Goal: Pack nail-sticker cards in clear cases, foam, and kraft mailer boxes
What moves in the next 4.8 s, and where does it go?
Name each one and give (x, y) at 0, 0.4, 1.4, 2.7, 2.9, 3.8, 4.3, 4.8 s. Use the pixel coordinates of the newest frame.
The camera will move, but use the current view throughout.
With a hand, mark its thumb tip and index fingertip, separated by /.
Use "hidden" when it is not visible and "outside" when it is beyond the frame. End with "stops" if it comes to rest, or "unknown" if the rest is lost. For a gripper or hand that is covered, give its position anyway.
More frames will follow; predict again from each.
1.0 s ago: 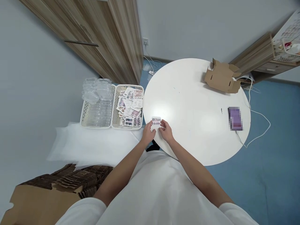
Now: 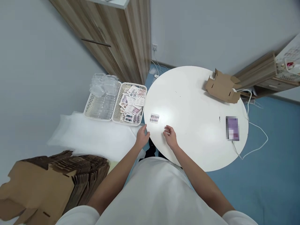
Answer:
clear hinged plastic case: hidden hidden (101, 109) (100, 123) (118, 148) (209, 165) (215, 155) (213, 156)
left hand: (149, 132)/(147, 124) (137, 144)/(129, 135) (102, 115)/(95, 108) (92, 125)/(95, 122) (109, 150)/(113, 144) (210, 170)/(208, 162) (217, 169)/(208, 145) (213, 166)/(211, 147)
right hand: (164, 132)/(166, 126) (157, 135)/(156, 130) (107, 109)/(106, 104) (107, 124)/(109, 118) (126, 148)/(129, 141) (210, 173)/(209, 164) (224, 161)/(222, 157) (216, 169)/(216, 158)

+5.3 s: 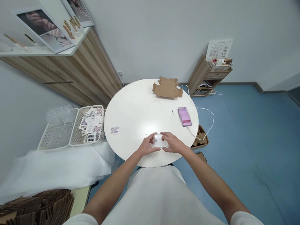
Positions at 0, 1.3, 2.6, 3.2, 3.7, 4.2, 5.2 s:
clear hinged plastic case: (160, 141) (159, 141) (156, 139) (156, 139) (156, 136) stops
left hand: (161, 150)/(159, 134) (158, 150)/(155, 133) (151, 145)/(150, 139) (152, 143)/(151, 139) (152, 144)/(151, 138) (152, 144)/(152, 137) (109, 137)/(110, 127)
right hand: (165, 149)/(162, 143) (162, 148)/(160, 140) (163, 132)/(162, 129) (161, 145)/(161, 140) (162, 142)/(161, 137) (161, 143)/(161, 136) (125, 140)/(125, 131)

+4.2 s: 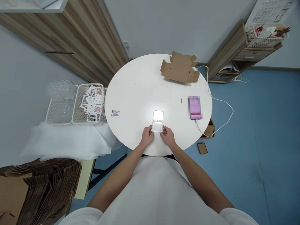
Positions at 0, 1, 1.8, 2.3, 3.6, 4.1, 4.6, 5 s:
nail-sticker card: (115, 113) (115, 113) (117, 114) (125, 117) (158, 127) (158, 127) (155, 132) (152, 132)
clear hinged plastic case: (157, 124) (158, 123) (158, 123) (158, 123) (158, 123) (158, 123) (155, 129) (152, 129)
left hand: (153, 133)/(153, 126) (109, 120)/(110, 109) (112, 119)/(115, 110) (121, 123)/(121, 112) (153, 132)/(155, 121) (152, 130)/(150, 124) (152, 131)/(154, 128) (146, 131)/(149, 128)
right hand: (163, 133)/(163, 126) (125, 125)/(125, 116) (120, 118)/(120, 110) (129, 122)/(128, 110) (161, 133)/(162, 123) (165, 127)/(165, 120) (162, 130)/(164, 123) (158, 125)/(158, 121)

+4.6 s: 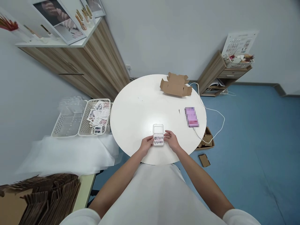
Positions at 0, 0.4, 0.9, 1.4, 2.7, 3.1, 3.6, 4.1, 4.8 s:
nail-sticker card: (158, 140) (156, 140) (152, 141) (151, 141) (160, 135) (152, 135) (124, 132) (117, 126) (117, 124)
clear hinged plastic case: (158, 137) (156, 136) (152, 141) (151, 139) (160, 135) (152, 135) (123, 132) (117, 126) (117, 124)
left hand: (155, 139)/(157, 136) (151, 138)/(153, 136) (145, 139)/(149, 138) (146, 142)/(147, 136) (156, 142)/(153, 135) (148, 141)/(146, 135) (120, 139)/(118, 133) (118, 132)/(113, 127) (116, 139)/(109, 134)
right hand: (165, 138)/(166, 132) (162, 132)/(161, 129) (158, 139)/(158, 137) (156, 145)/(158, 141) (166, 140)/(167, 136) (157, 140)/(158, 135) (128, 134)/(130, 131) (120, 126)/(123, 124) (121, 128)/(123, 123)

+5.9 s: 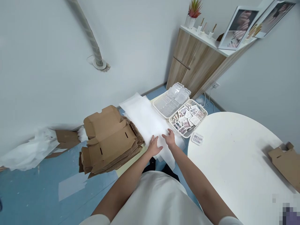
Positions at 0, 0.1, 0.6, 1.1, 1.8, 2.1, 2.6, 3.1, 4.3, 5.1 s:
nail-sticker card: (197, 139) (197, 139) (197, 139) (197, 139) (197, 139) (197, 139) (197, 139) (197, 139) (202, 145) (231, 200)
clear hinged plastic case: (197, 139) (197, 139) (197, 139) (197, 139) (197, 139) (197, 139) (197, 139) (197, 139) (202, 145) (231, 200)
white foam sheet: (156, 128) (156, 128) (155, 128) (163, 133) (203, 164) (222, 191) (233, 192) (231, 189) stops
left hand: (162, 148)/(158, 137) (161, 147)/(157, 137) (157, 140)/(153, 137) (165, 139)/(163, 137) (199, 164)/(194, 148) (221, 183)/(222, 168) (223, 187)/(227, 175) (219, 192)/(224, 182) (196, 149)/(196, 140) (219, 201)/(223, 192)
right hand: (163, 135)/(168, 129) (163, 133)/(168, 129) (165, 131)/(166, 126) (182, 150)/(183, 144) (227, 198)/(223, 191) outside/(236, 215) outside/(238, 218) (233, 216)/(235, 207) (201, 155)/(205, 148) (232, 219)/(233, 205)

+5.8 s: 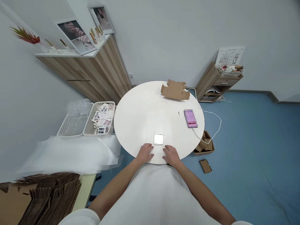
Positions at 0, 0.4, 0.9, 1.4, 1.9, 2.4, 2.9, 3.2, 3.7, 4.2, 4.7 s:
nail-sticker card: (159, 139) (159, 139) (159, 139) (157, 149) hidden hidden hidden hidden hidden hidden hidden
clear hinged plastic case: (159, 139) (159, 139) (159, 139) (157, 149) (156, 154) (156, 152) (157, 148) (158, 148) hidden hidden hidden
white foam sheet: (158, 134) (158, 135) (158, 137) (158, 137) (157, 142) stops
left hand: (153, 155)/(154, 148) (152, 157)/(153, 153) (148, 152)/(150, 154) (149, 153)/(153, 149) (154, 158)/(155, 152) (155, 153)/(157, 147) (152, 145)/(153, 142) (150, 146)/(150, 143) (152, 158)/(155, 147) (153, 146)/(153, 147) (147, 141)/(148, 136)
right hand: (164, 156)/(163, 151) (165, 155)/(163, 155) (166, 156)/(164, 157) (164, 156)/(161, 154) (160, 159)/(159, 154) (160, 153)/(159, 151) (162, 144)/(162, 143) (166, 143)/(165, 141) (160, 156)/(159, 148) (161, 146)/(162, 145) (167, 143)/(172, 137)

